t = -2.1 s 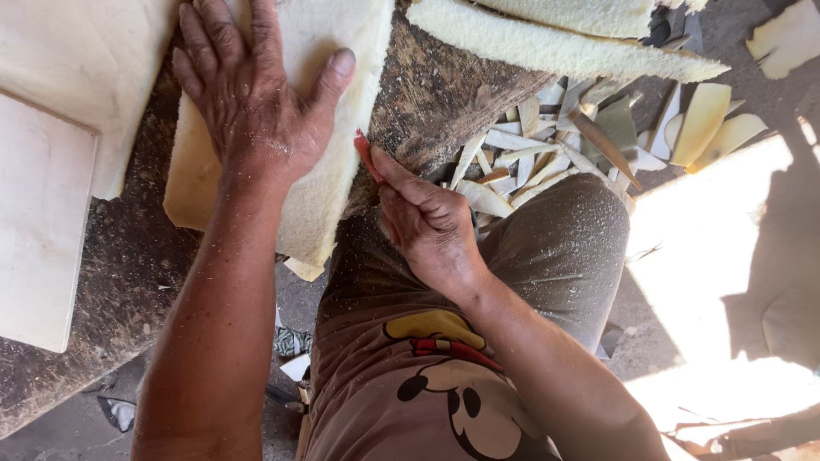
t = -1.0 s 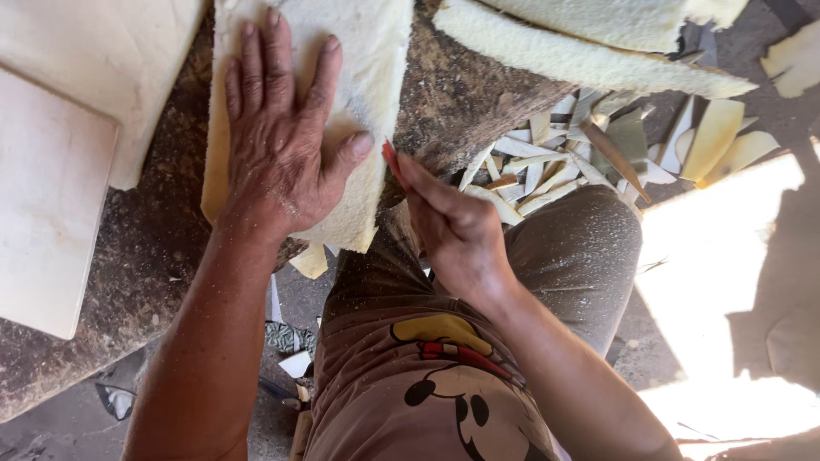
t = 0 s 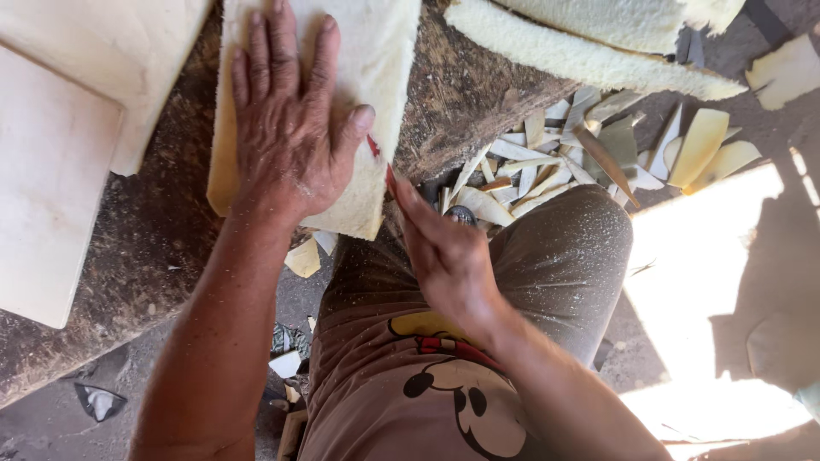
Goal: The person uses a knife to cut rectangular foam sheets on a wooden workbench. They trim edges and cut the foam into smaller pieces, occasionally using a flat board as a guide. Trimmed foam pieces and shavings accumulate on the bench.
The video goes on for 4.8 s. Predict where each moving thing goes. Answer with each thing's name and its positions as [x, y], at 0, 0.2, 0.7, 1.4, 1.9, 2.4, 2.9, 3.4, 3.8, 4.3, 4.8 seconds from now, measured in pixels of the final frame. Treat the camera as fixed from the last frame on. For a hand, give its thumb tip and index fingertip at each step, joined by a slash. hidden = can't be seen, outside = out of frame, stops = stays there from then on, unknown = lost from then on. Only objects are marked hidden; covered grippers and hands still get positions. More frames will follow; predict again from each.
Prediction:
blue and red saw-blade knife: [375, 151] [387, 186] [382, 140] [370, 157] [352, 128] [335, 128] [392, 146] [377, 146] [421, 141] [467, 136] [471, 54]
rough rectangular foam sheet: [318, 102] [313, 100] [295, 73] [289, 73] [295, 68] [297, 65] [345, 82] [333, 89] [354, 103] [387, 94] [289, 52]
long pointed foam strip: [589, 61] [589, 61] [589, 61] [589, 61] [589, 61] [589, 61] [589, 61] [589, 61] [589, 61] [589, 61] [548, 82]
left hand: [364, 116]/[320, 28] [364, 113]/[311, 26] [352, 160]/[320, 66] [360, 153]/[279, 54] [352, 134]/[278, 48] [348, 126]/[281, 46] [338, 149]/[279, 67] [326, 120]/[237, 43] [380, 151]/[284, 93] [349, 209]/[334, 115] [377, 109]/[342, 104]
right hand: [414, 223]/[403, 192] [426, 260]/[414, 231] [422, 227]/[407, 198] [405, 216]/[389, 185] [415, 233]/[403, 198] [394, 234]/[382, 193] [460, 264]/[444, 241] [454, 250]/[443, 233] [487, 256]/[481, 224] [526, 251]/[519, 221] [514, 213]/[511, 174]

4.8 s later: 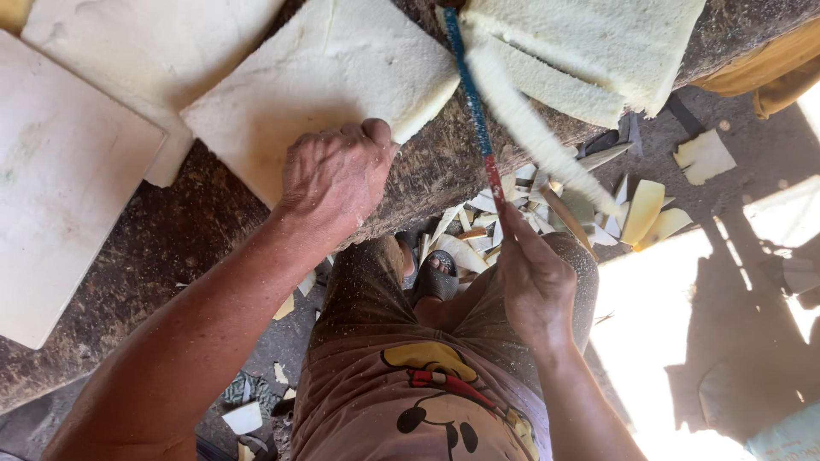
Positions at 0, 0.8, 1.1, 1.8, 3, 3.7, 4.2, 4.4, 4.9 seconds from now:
blue and red saw-blade knife: [475, 109] [447, 58] [442, 55] [438, 83] [425, 101] [407, 105] [387, 87] [399, 71] [423, 151]
rough rectangular foam sheet: [320, 96] [318, 112] [320, 106] [320, 104] [328, 123] [329, 131] [323, 127] [349, 130] [345, 123]
left hand: [391, 148]/[360, 142] [423, 80]/[398, 20] [420, 75]/[396, 16] [419, 65]/[369, 0] [397, 119]/[375, 51] [398, 114]/[341, 41] [387, 97]/[326, 40] [414, 128]/[365, 59] [391, 151]/[359, 76]
right hand: [508, 241]/[506, 208] [475, 186]/[473, 154] [468, 178]/[471, 138] [468, 196]/[462, 157] [456, 193]/[447, 160] [450, 214]/[442, 181] [442, 230]/[432, 207] [452, 217]/[444, 188] [447, 220]/[437, 185]

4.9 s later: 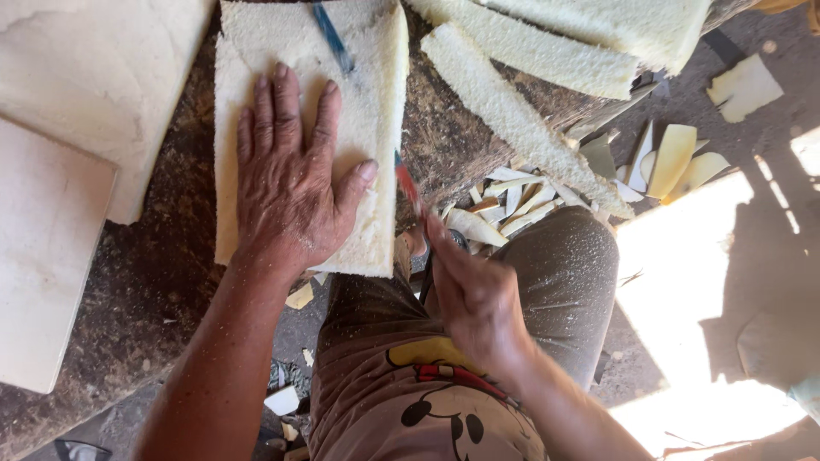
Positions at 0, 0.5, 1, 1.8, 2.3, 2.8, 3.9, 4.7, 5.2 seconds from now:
blue and red saw-blade knife: [398, 163] [397, 182] [403, 202] [400, 191] [403, 210] [392, 214] [380, 216] [393, 224] [388, 228]
rough rectangular foam sheet: [311, 134] [313, 143] [318, 134] [306, 111] [302, 109] [288, 111] [301, 114] [310, 127] [312, 125]
left hand: [367, 160]/[322, 78] [368, 160]/[291, 83] [369, 152]/[291, 80] [377, 162]/[325, 70] [378, 148]/[312, 66] [366, 126]/[295, 54] [376, 180]/[312, 99] [326, 150]/[244, 79] [345, 160]/[247, 81]
right hand: [433, 238]/[418, 199] [428, 251]/[412, 212] [448, 289]/[437, 255] [436, 266]/[420, 223] [439, 286]/[424, 256] [448, 306]/[432, 277] [412, 282]/[391, 258] [438, 297]/[418, 272] [419, 289]/[401, 261]

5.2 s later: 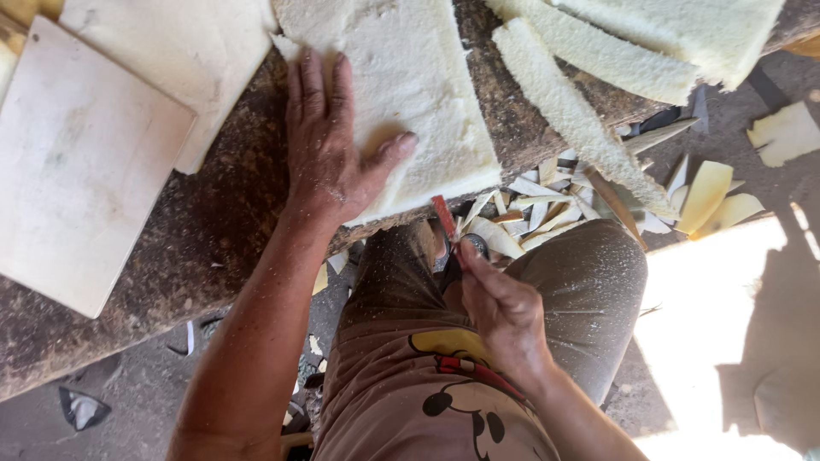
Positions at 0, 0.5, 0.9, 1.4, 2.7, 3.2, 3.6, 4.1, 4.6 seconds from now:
blue and red saw-blade knife: [441, 206] [433, 194] [425, 197] [434, 205] [414, 264] [457, 167] [358, 150] [523, 112] [533, 158]
rough rectangular foam sheet: [384, 100] [381, 94] [379, 98] [399, 100] [378, 83] [303, 142] [303, 142] [303, 142] [350, 92]
smooth rectangular foam slice: hidden hidden hidden hidden [437, 112] [188, 119] [21, 134] hidden hidden
left hand: [405, 140]/[328, 53] [410, 142]/[315, 54] [407, 124]/[309, 54] [409, 118]/[324, 72] [409, 144]/[412, 115] [81, 149]/[57, 123] outside [178, 223]/[140, 207] [368, 136]/[310, 96]
right hand: [462, 268]/[450, 239] [448, 230]/[436, 203] [466, 280]/[455, 254] [459, 270]/[450, 240] [520, 347]/[499, 322] [532, 307]/[522, 279] [458, 251]/[432, 223] [532, 243]/[529, 221] [547, 281]/[550, 250]

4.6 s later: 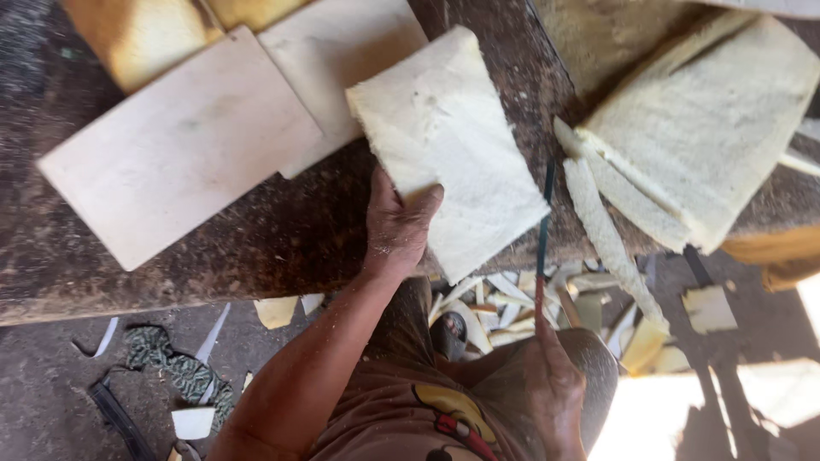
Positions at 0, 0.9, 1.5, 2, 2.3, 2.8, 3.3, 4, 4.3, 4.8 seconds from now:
blue and red saw-blade knife: [543, 243] [575, 307] [540, 301] [637, 271] [646, 283] [611, 270] [595, 270] [614, 241] [638, 195] [556, 196]
rough rectangular foam sheet: [448, 151] outside hidden hidden hidden hidden hidden hidden hidden hidden
thick tapered foam block: [698, 122] [756, 99] outside [623, 127] [565, 124] [635, 131] [583, 139] [558, 144] [575, 136] [545, 118]
long pointed foam strip: [609, 243] [609, 243] [609, 243] [609, 243] [686, 253] [661, 263] hidden hidden hidden hidden
thin ragged white foam scrap: hidden hidden [661, 157] [420, 161] [434, 155] [529, 226] [430, 249] [432, 246] [467, 222] [484, 212]
left hand: [438, 188]/[392, 142] [631, 132]/[590, 72] [750, 49]/[727, 44] [476, 82]/[473, 67] [413, 87]/[435, 63] [550, 190]/[527, 199] [492, 199]/[439, 220] [471, 201]/[456, 211] [485, 196]/[489, 189] [484, 187]/[468, 202]
right hand: [536, 353]/[544, 324] [564, 385]/[578, 362] [552, 389]/[565, 369] [604, 387]/[625, 363] [607, 387]/[620, 365] [586, 378]/[599, 356] [573, 380]/[584, 357] [588, 364]/[601, 346] [620, 317]/[638, 293] [564, 313]/[564, 291]

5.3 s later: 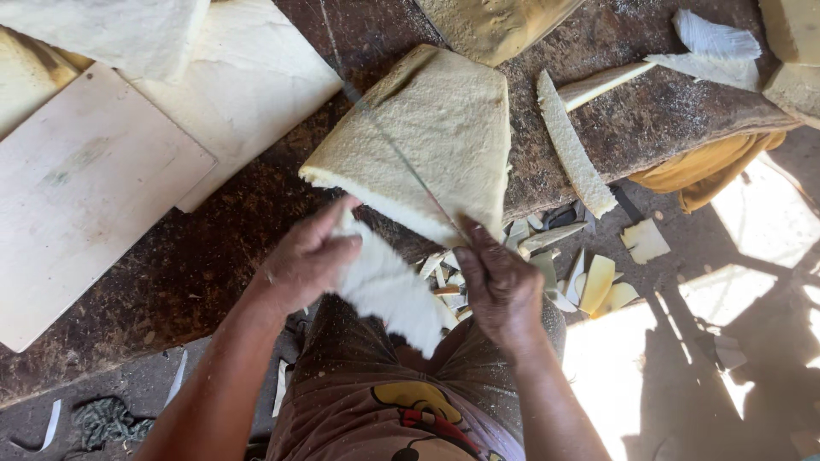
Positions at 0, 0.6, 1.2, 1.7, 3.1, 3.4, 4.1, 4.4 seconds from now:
blue and red saw-blade knife: [404, 160] [523, 161] [545, 164] [485, 180] [541, 216] [555, 203] [457, 146] [458, 146]
thick tapered foam block: [416, 143] [425, 135] [387, 113] [406, 169] [479, 167] stops
flat rectangular guide board: [87, 192] [87, 192] [87, 192] [87, 192] hidden [382, 149] [397, 148] [396, 146]
left hand: [372, 244]/[364, 218] [474, 274]/[468, 195] [288, 202]/[304, 183] [322, 191]/[282, 168] unknown
right hand: [463, 243]/[463, 223] [516, 270]/[526, 236] [523, 289]/[534, 258] [504, 281]/[504, 250] [539, 337]/[545, 310] [543, 327]/[545, 302] [478, 265]/[486, 239] [474, 257]/[482, 234]

